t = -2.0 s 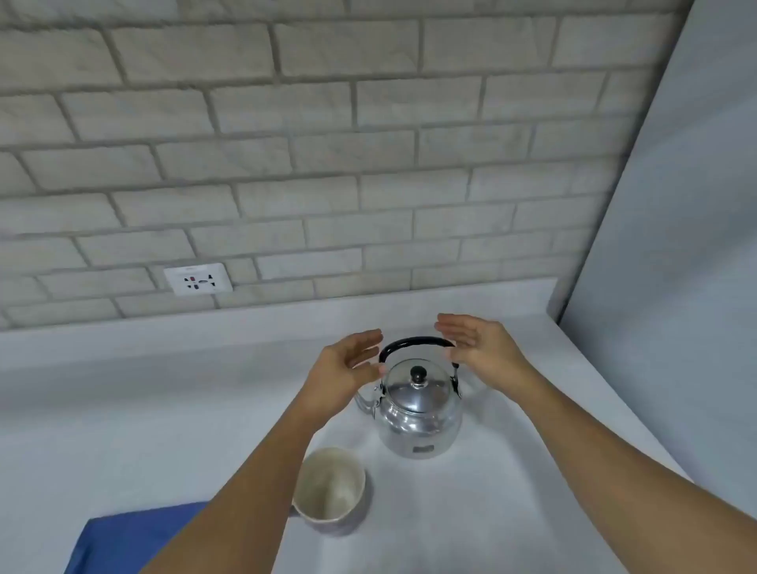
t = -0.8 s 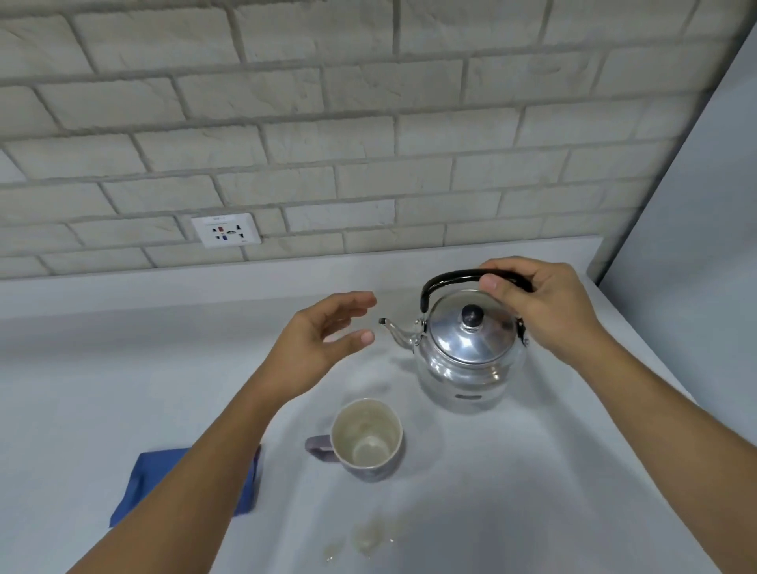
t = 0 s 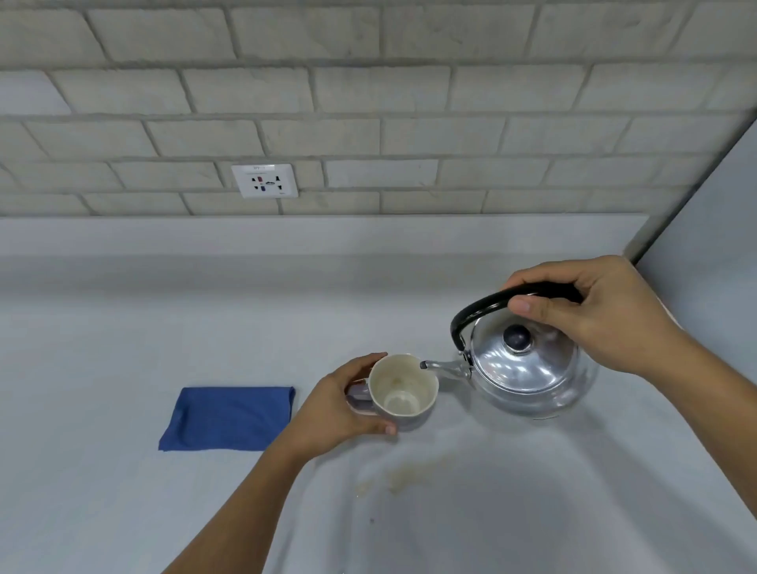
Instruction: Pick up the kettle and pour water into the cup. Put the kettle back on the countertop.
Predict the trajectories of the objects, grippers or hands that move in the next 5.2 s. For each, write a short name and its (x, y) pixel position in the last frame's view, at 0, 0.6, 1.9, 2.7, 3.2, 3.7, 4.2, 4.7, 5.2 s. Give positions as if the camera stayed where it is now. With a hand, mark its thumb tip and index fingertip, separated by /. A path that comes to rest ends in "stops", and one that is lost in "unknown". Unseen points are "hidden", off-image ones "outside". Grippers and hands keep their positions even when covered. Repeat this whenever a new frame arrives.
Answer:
silver kettle with black handle: (524, 361) (521, 373) (535, 375) (539, 381) (536, 379) (541, 392) (532, 362) (516, 327) (507, 321)
left hand: (394, 432)/(387, 358) (400, 424)/(390, 356) (401, 421)/(389, 356) (402, 423)/(390, 355) (401, 424)/(389, 357) (401, 426)/(389, 358) (445, 332)/(438, 284) (475, 293)/(488, 280) (468, 280)/(487, 271)
right hand: (510, 304)/(506, 290) (487, 329)/(477, 322) (476, 323)/(469, 316) (462, 325)/(460, 322) (476, 327)/(472, 323) (535, 332)/(536, 319) (558, 307)/(560, 298) (531, 278)/(536, 270) (522, 263)/(522, 259)

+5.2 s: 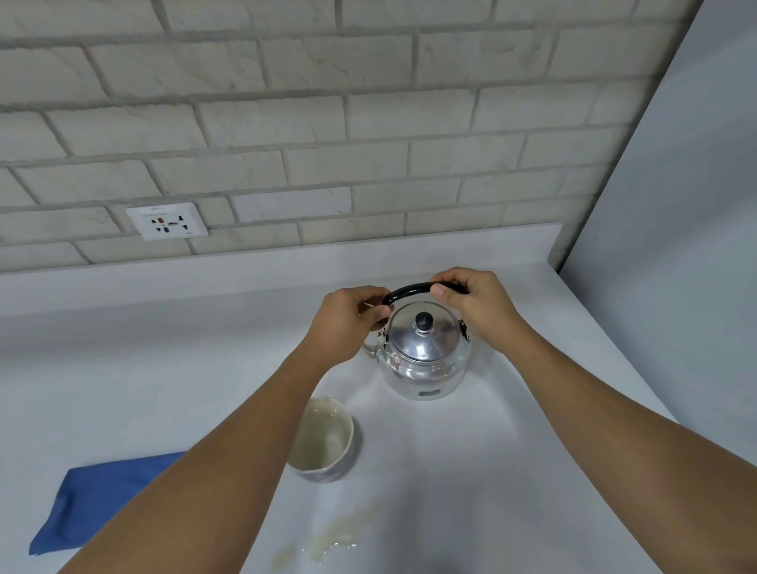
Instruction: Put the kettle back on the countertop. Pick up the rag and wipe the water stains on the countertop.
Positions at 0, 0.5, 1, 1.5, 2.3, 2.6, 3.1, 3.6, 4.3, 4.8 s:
blue folded rag: (104, 497) (104, 497) (104, 497) (104, 497) (88, 526) (109, 556) outside outside (474, 470) (478, 531)
left hand: (383, 310)/(398, 299) (386, 310)/(395, 294) (271, 353)/(277, 332) (111, 476)/(134, 438) (74, 499)/(78, 501) (104, 518)/(108, 523) outside (273, 559)/(282, 547) (224, 561)/(236, 499) outside/(228, 510)
right hand: (432, 288)/(429, 284) (434, 292)/(431, 285) (347, 317)/(342, 301) (157, 463)/(167, 428) (153, 492)/(164, 492) (180, 520)/(187, 504) (411, 545)/(408, 546) (473, 537)/(479, 504) (457, 462)/(484, 429) (478, 541)/(469, 485)

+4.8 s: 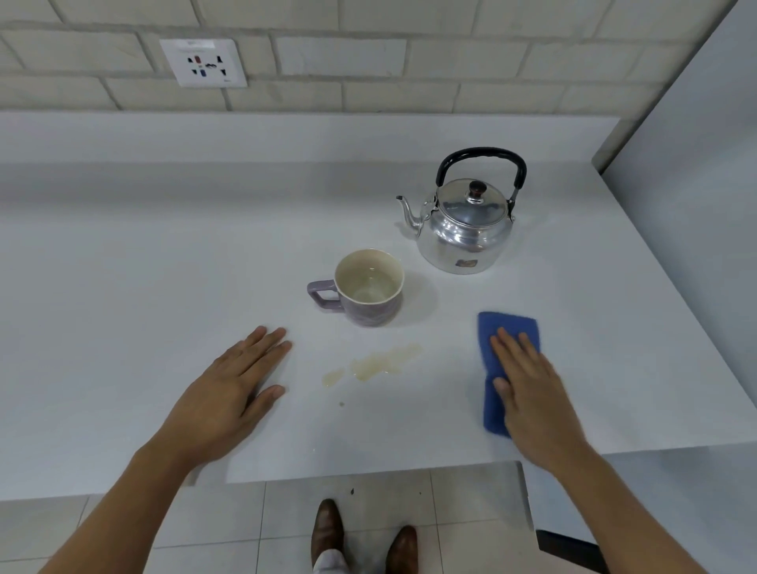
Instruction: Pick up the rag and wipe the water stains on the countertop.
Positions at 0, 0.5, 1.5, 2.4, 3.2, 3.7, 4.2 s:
blue folded rag: (506, 367) (391, 393) (370, 391) (279, 380) (339, 410) (327, 411) (212, 349)
left hand: (279, 382)/(285, 339) (282, 399)/(281, 340) (266, 412)/(257, 346) (258, 419)/(237, 346) (304, 371)/(300, 336) (290, 381)/(296, 369) (187, 333)/(185, 321)
right hand: (501, 379)/(498, 338) (386, 413)/(385, 366) (373, 411)/(370, 363) (292, 398)/(281, 354) (384, 407)/(396, 383) (379, 408)/(380, 401) (286, 323)/(285, 308)

